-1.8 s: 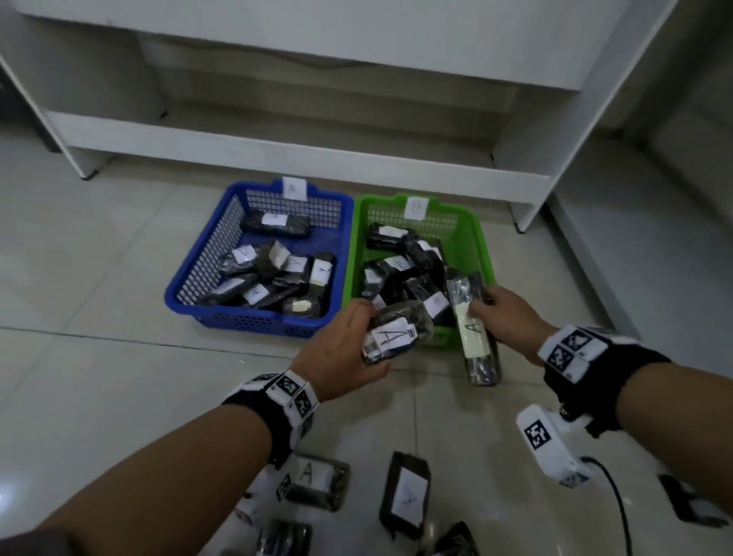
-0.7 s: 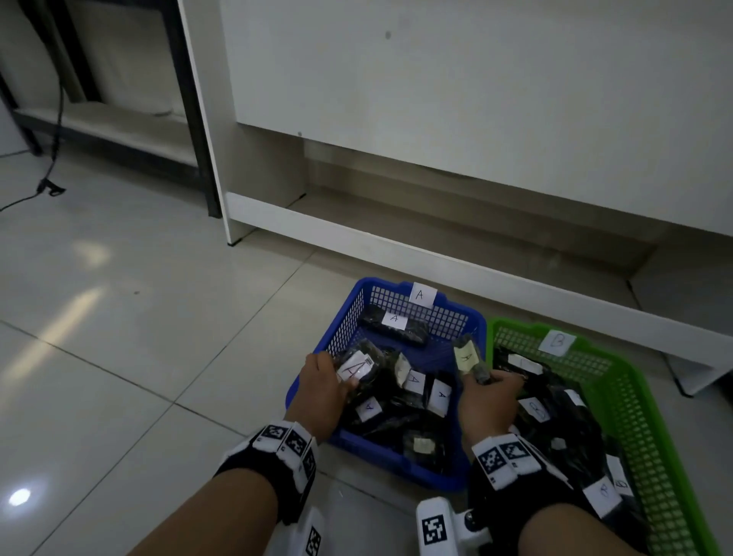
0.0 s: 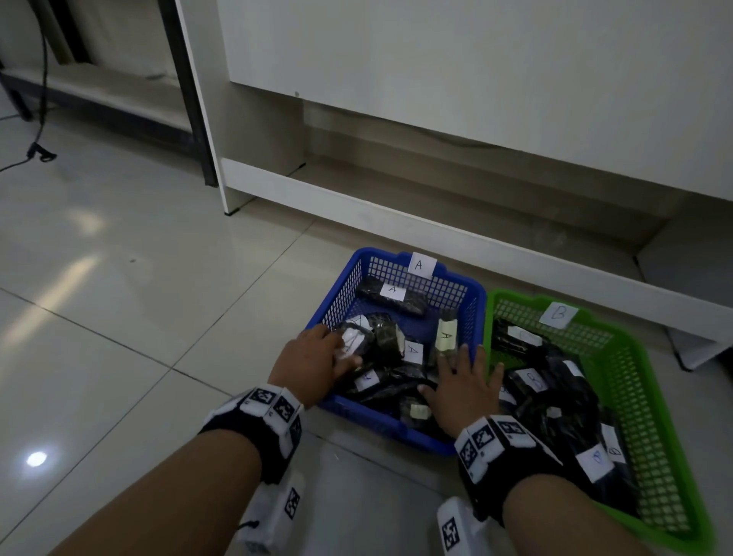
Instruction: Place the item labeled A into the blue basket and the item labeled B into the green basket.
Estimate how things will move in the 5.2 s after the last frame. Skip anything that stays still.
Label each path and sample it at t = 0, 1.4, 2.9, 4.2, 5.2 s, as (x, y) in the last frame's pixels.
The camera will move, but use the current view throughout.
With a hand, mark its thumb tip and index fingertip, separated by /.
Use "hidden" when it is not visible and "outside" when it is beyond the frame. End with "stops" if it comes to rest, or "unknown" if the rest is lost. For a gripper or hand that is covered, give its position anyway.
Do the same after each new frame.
dark wrapped packet labeled A: (356, 336) (337, 342) stops
black packet labeled B: hidden outside (526, 372) (530, 362) (530, 362)
black packet labeled B: hidden outside (680, 427) (629, 399) (629, 399)
left hand: (359, 358)/(342, 342) outside (523, 386)/(513, 371) (577, 427)/(557, 377) outside
right hand: (421, 379)/(442, 347) outside (723, 452)/outside (616, 447)/(641, 416) outside

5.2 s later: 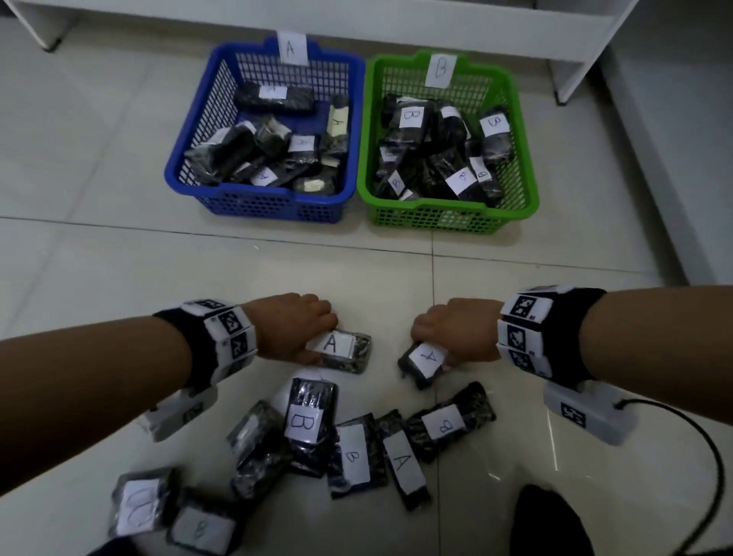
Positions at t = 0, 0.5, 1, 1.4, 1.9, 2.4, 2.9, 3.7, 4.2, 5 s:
olive wrapped packet labeled A: (341, 347) (295, 252) (234, 147) (268, 160) (275, 167) (269, 169) stops
black packet labeled A: (424, 361) (367, 173) (324, 135) (318, 147) (326, 148) (320, 138) stops
shiny black packet labeled B: (307, 422) (307, 422) (307, 422) (307, 422) (307, 422) (307, 422) (307, 422) (310, 421) (339, 335) (418, 156)
slim black packet labeled B: (449, 421) (449, 421) (449, 421) (449, 421) (449, 421) (449, 421) (449, 421) (427, 333) (392, 281) (502, 113)
left hand: (327, 358)/(334, 325) (289, 266)/(279, 243) (222, 166)/(214, 154) (250, 161)/(251, 139) (253, 162)/(257, 169) (252, 167)/(244, 144) (376, 382)/(386, 339) (304, 426)/(333, 375) (335, 341)/(359, 304) (407, 160)/(394, 148)
right hand: (439, 362)/(418, 337) (353, 191)/(346, 146) (317, 145)/(320, 98) (320, 148)/(318, 116) (327, 167)/(326, 145) (307, 178)/(315, 138) (442, 420)/(398, 353) (441, 342)/(430, 319) (407, 290)/(393, 262) (515, 149)/(519, 124)

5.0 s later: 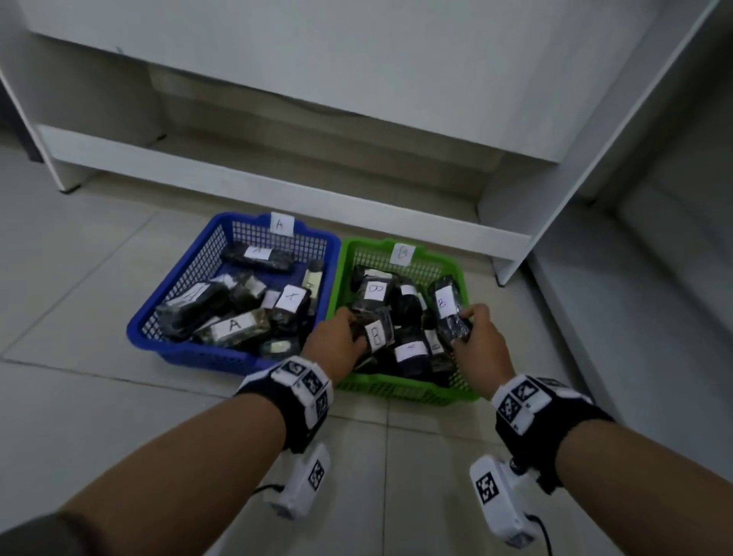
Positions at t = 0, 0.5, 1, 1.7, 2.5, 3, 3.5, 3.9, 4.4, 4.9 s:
shiny black packet labeled B: (376, 334) (368, 345) (357, 346) (357, 346) (357, 346) (357, 346) (357, 346) hidden hidden hidden
slim black packet labeled B: (448, 307) (442, 343) (432, 342) stops
small packet with red B label: outside outside outside outside (274, 362) (384, 340) (377, 359) stops
small packet with blue A label: outside outside outside outside (365, 351) (456, 344) (410, 321) (273, 339) (280, 341) (280, 341)
left hand: (366, 335)/(355, 322) (357, 349)/(340, 339) (278, 403)/(285, 373) outside (271, 362)/(271, 338) (382, 340)/(373, 323) (333, 321)/(334, 296) (144, 350)/(159, 329) (183, 426)/(209, 383) outside
right hand: (460, 337)/(462, 318) (435, 373)/(441, 364) (378, 385)/(376, 356) outside (367, 352)/(363, 334) (464, 346)/(464, 327) (417, 320)/(414, 299) (283, 333)/(275, 323) (286, 401)/(285, 383) outside

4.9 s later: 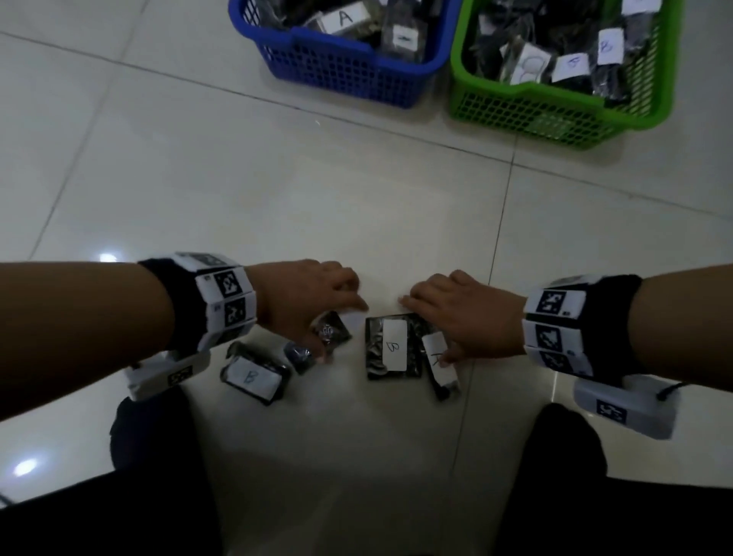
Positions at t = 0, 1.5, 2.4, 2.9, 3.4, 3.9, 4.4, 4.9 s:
dark wrapped packet labeled A: (317, 340) outside (316, 10) outside (319, 2) stops
slim black packet labeled A: (439, 359) outside outside outside stops
small black packet labeled B: (254, 375) (254, 375) (254, 375) (254, 375) (256, 377) (335, 230) outside outside
flat black packet labeled B: (394, 346) (394, 346) (394, 346) (394, 346) (390, 364) (398, 241) outside (628, 25)
left hand: (334, 356)/(370, 304) outside (305, 2)/outside (330, 46)/outside (232, 406)/(279, 340) (319, 247)/(334, 214) outside (507, 7)/outside
right hand: (435, 365)/(401, 297) outside outside (364, 21)/outside (403, 400)/(364, 328) (399, 239)/(382, 208) outside (604, 52)/(633, 26)

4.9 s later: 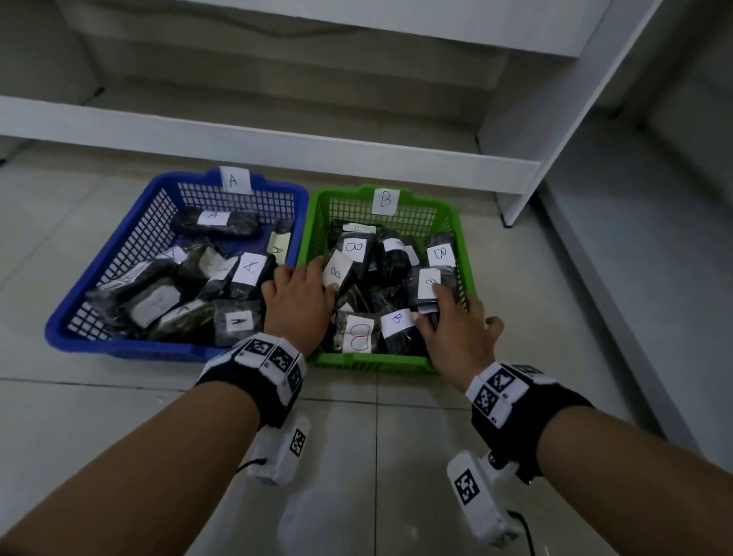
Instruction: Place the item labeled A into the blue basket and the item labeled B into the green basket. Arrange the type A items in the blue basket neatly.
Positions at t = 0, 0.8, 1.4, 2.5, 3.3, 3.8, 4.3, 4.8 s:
long packet with yellowish A label: (278, 244) (278, 244) (278, 244) (278, 244) (278, 244) (274, 242) (270, 239) (268, 234)
slim black packet labeled A: (223, 273) (223, 273) (223, 273) (201, 261) (192, 252) (176, 244) stops
long black packet labeled A: (214, 221) (214, 221) hidden (200, 212) (191, 208) (179, 228) (179, 222) (168, 220)
left hand: (331, 283)/(317, 258) (327, 292)/(331, 259) (245, 208)/(248, 203) (170, 251)/(191, 226) (197, 206)/(187, 204) (188, 231)/(191, 223) (206, 247)/(195, 245) (184, 248)/(205, 228)
right hand: (418, 309)/(436, 284) (421, 312)/(437, 286) (350, 252)/(361, 238) (213, 267)/(234, 255) (231, 261)/(245, 260) (250, 218)/(252, 219) (273, 214)/(279, 211) (277, 252)/(280, 209)

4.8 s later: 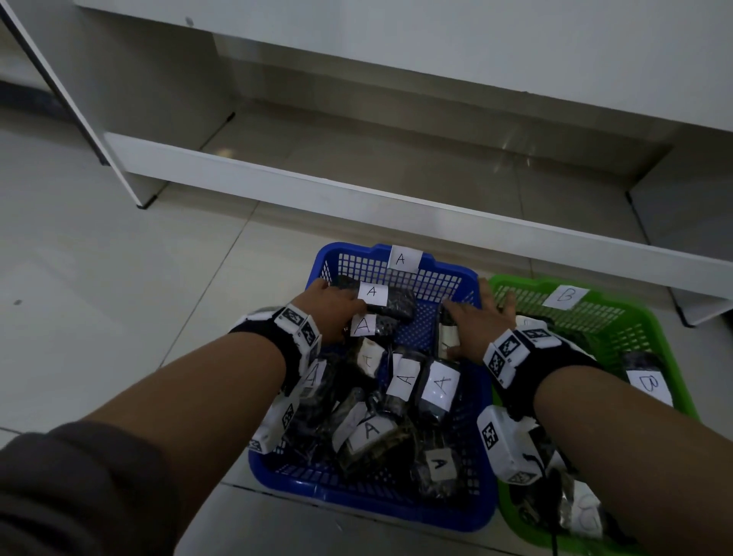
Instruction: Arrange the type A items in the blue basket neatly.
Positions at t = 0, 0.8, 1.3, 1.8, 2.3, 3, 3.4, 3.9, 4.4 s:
long packet with yellowish A label: (448, 332) (398, 283) (369, 301) (379, 295) (378, 291) (378, 293) (378, 293) (385, 289) (379, 294)
black packet labeled A: (440, 389) (440, 389) (440, 389) (441, 381) (437, 327) (424, 332) stops
small packet with red A label: (369, 357) (369, 357) (369, 357) (369, 357) (369, 357) (368, 362) (383, 333) (442, 295) (437, 300)
left hand: (347, 330)/(365, 306) (374, 271)/(367, 232) (343, 294)/(341, 281) (352, 300)/(376, 275) (343, 295)/(368, 271) (384, 352)/(344, 344) (377, 329)/(375, 321) (364, 328)/(378, 284) (347, 312)/(374, 289)
right hand: (445, 346)/(446, 292) (406, 281)/(387, 257) (414, 324)/(421, 304) (426, 380)/(425, 351) (442, 312)/(447, 306) (429, 317)/(437, 309) (418, 270)/(418, 280) (453, 285)/(452, 276) (465, 301)/(461, 287)

